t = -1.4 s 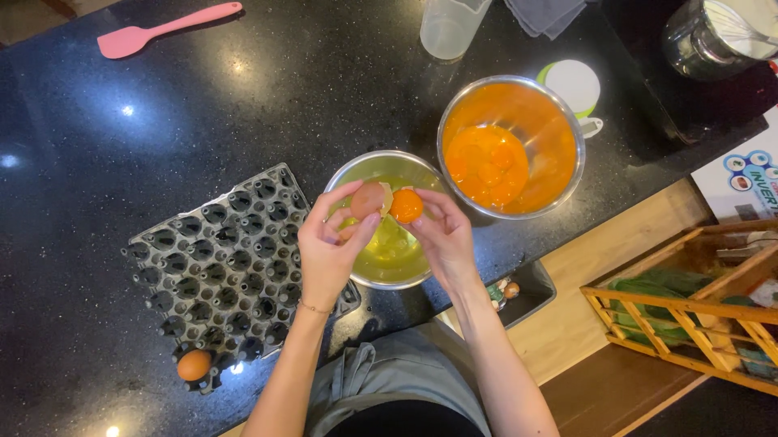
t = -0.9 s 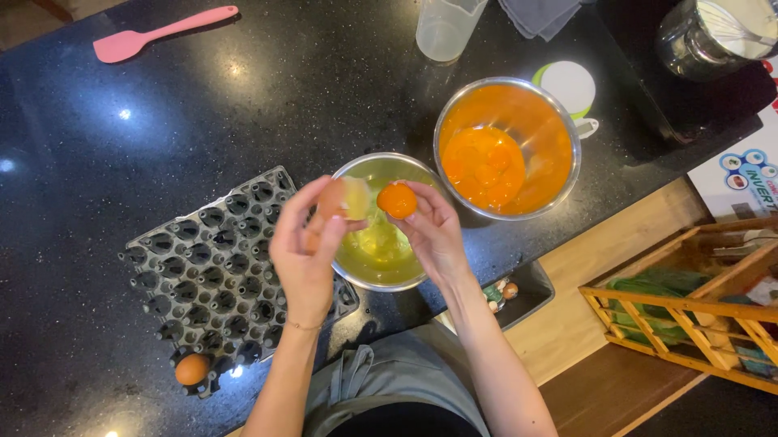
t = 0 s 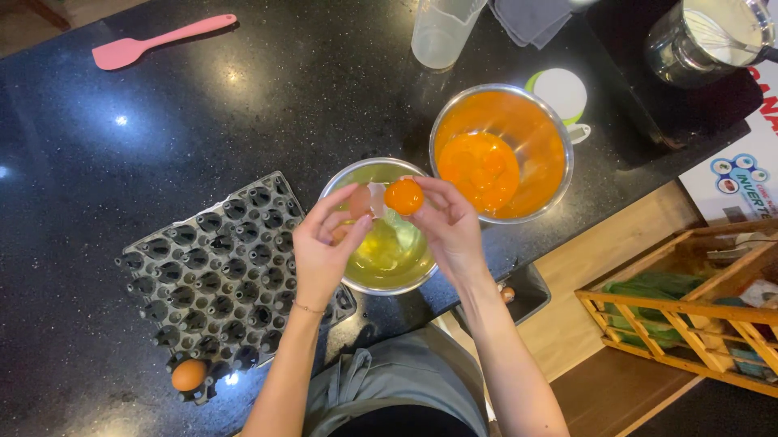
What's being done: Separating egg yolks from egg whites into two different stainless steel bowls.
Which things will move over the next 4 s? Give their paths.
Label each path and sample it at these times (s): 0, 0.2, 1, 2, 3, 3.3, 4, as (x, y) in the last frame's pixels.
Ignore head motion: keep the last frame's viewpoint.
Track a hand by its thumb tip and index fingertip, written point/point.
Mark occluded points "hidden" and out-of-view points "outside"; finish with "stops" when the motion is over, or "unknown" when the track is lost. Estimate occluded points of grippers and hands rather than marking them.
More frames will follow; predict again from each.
brown eggshell half: (367, 202) (367, 203) (363, 197) (374, 196) (405, 182) (476, 164) (498, 155)
brown eggshell half: (405, 199) (399, 200) (411, 216) (399, 211) (407, 214) (475, 207) (524, 157)
left hand: (368, 224)/(356, 186) (373, 225)/(358, 189) (364, 221)/(348, 181) (380, 219)/(363, 178) (401, 204)/(395, 160) (480, 174)/(472, 147) (493, 175)/(490, 148)
right hand: (420, 210)/(418, 179) (406, 216)/(411, 183) (416, 227)/(420, 201) (404, 228)/(411, 197) (415, 229)/(420, 200) (475, 223)/(483, 204) (525, 173)/(540, 152)

